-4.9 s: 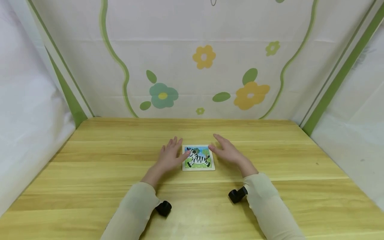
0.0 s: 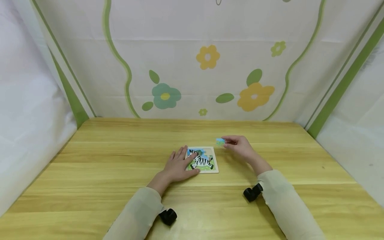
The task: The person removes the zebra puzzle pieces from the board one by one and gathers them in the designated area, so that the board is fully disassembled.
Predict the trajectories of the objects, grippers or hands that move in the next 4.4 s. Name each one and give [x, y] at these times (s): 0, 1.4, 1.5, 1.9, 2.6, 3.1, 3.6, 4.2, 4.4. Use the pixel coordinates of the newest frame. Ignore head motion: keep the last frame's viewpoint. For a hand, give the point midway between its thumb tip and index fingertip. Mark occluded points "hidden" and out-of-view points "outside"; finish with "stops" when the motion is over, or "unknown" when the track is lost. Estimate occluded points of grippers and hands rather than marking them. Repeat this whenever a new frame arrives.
blue and green puzzle piece: [221, 141] [262, 143] [263, 144] [265, 147] stops
right hand: [223, 142] [267, 143] [268, 144] [270, 146] [268, 149] [269, 147] [261, 140] [233, 135] [224, 137]

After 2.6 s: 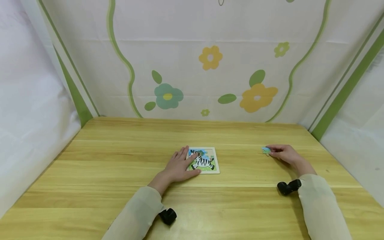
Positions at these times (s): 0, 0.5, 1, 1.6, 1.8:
right hand: [270, 150] [271, 149] [263, 141] [234, 136] [225, 138]

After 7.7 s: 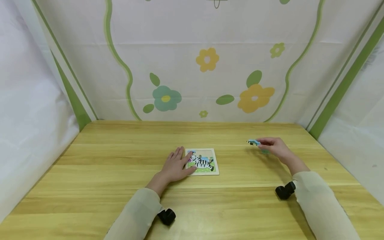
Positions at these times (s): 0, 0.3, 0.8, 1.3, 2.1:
zebra mane and sky puzzle piece: [254, 143] [254, 147] [251, 149] stops
right hand: [259, 143] [258, 147] [256, 149] [255, 150] [255, 146]

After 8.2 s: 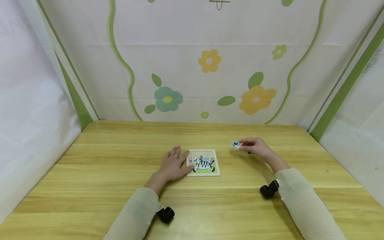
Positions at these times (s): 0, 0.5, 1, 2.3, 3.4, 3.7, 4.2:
right hand: [240, 145] [240, 150] [238, 150] [239, 149] [215, 155] [213, 161] [211, 163]

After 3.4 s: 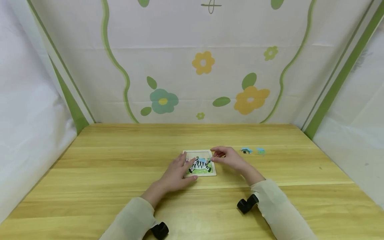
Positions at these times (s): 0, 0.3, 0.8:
right hand: [211, 155] [209, 161] [207, 163]

